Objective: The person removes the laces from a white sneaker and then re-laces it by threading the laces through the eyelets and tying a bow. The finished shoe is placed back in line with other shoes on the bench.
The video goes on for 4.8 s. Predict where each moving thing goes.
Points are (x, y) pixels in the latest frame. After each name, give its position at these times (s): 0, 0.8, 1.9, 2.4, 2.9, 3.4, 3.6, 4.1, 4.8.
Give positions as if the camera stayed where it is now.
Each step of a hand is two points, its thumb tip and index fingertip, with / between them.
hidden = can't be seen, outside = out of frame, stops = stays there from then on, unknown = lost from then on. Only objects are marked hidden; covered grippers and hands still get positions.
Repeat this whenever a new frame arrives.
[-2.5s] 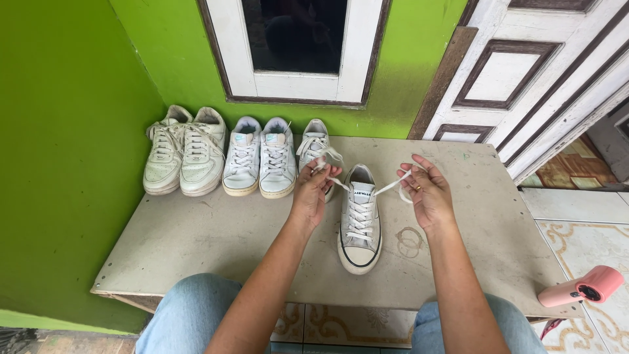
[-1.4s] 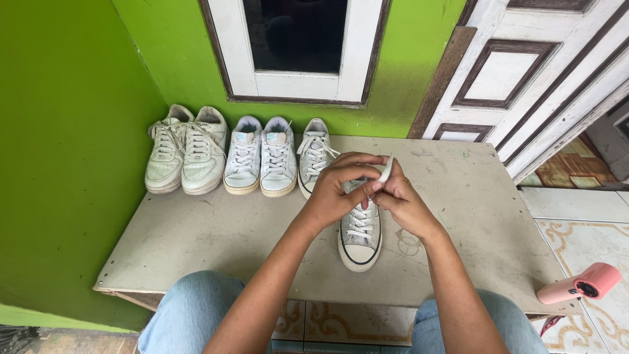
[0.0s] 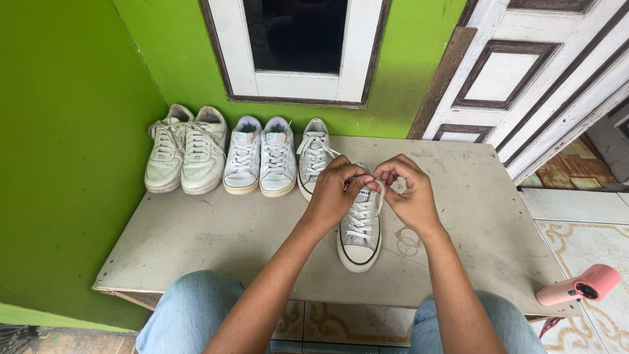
left hand: (369, 179)/(367, 179) (313, 175)/(306, 175) (346, 197)/(343, 184) (342, 189)/(339, 189) (333, 194)/(329, 196) (351, 186)/(353, 183) (362, 191)/(364, 185) stops
right hand: (366, 187)/(374, 174) (427, 175)/(433, 178) (371, 207)/(379, 203) (392, 198)/(394, 199) (399, 201)/(403, 202) (395, 185)/(389, 180) (380, 186)/(375, 180) (372, 187)/(372, 181) (369, 199)/(377, 170)

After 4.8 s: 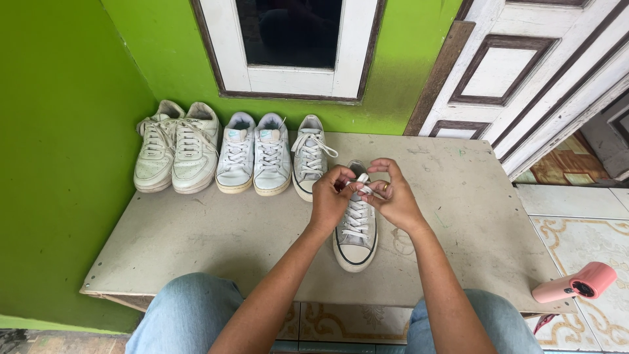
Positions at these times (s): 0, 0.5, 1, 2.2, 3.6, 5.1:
white canvas sneaker with black trim: (355, 219) (355, 219) (355, 219) (355, 219) (350, 194) (346, 209)
white canvas sneaker with black trim: (310, 157) (310, 157) (310, 157) (312, 156) (311, 191) (310, 195)
white shoelace: (360, 195) (358, 196) (366, 195) (342, 207) stops
left hand: (360, 185)/(356, 180) (357, 186)/(357, 185) (361, 186)/(359, 185) (320, 199)/(313, 174) (311, 222)/(296, 221) (298, 221)/(286, 213)
right hand: (364, 196)/(371, 166) (365, 191)/(369, 163) (372, 190)/(379, 170) (365, 235)/(388, 216) (348, 222)/(354, 227) (321, 173)/(332, 163)

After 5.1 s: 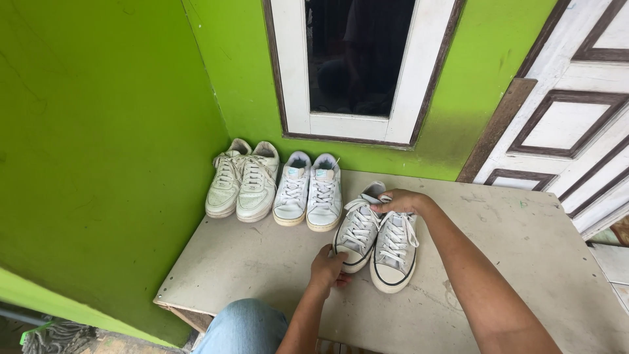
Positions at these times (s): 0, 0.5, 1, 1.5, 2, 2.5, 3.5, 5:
white canvas sneaker with black trim: (395, 246) (388, 239) (381, 251) (376, 255) (381, 248) (402, 255) (402, 233) (391, 198)
white canvas sneaker with black trim: (359, 229) (385, 201) (386, 211) (383, 213) (389, 204) (380, 218) (366, 220) (357, 195)
left hand: (345, 254)/(333, 244) (334, 228)/(338, 232) (331, 222)/(340, 209) (331, 222)/(336, 209) (342, 224)/(344, 214) (350, 233)/(336, 221) (362, 248)/(336, 232) (368, 242)/(353, 214)
right hand: (370, 208)/(379, 198) (407, 204)/(414, 202) (424, 212)/(407, 215) (399, 238)/(397, 224) (406, 230)/(408, 213) (402, 221)/(408, 206) (414, 216)/(426, 199) (388, 241)/(414, 215)

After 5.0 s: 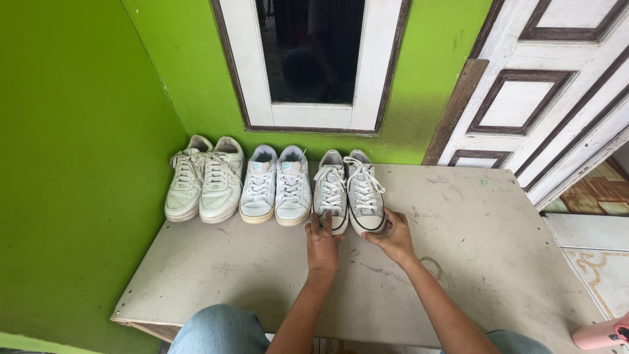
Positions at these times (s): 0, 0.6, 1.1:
left hand: (343, 238)/(327, 212) (342, 233)/(327, 208) (358, 224)/(340, 203)

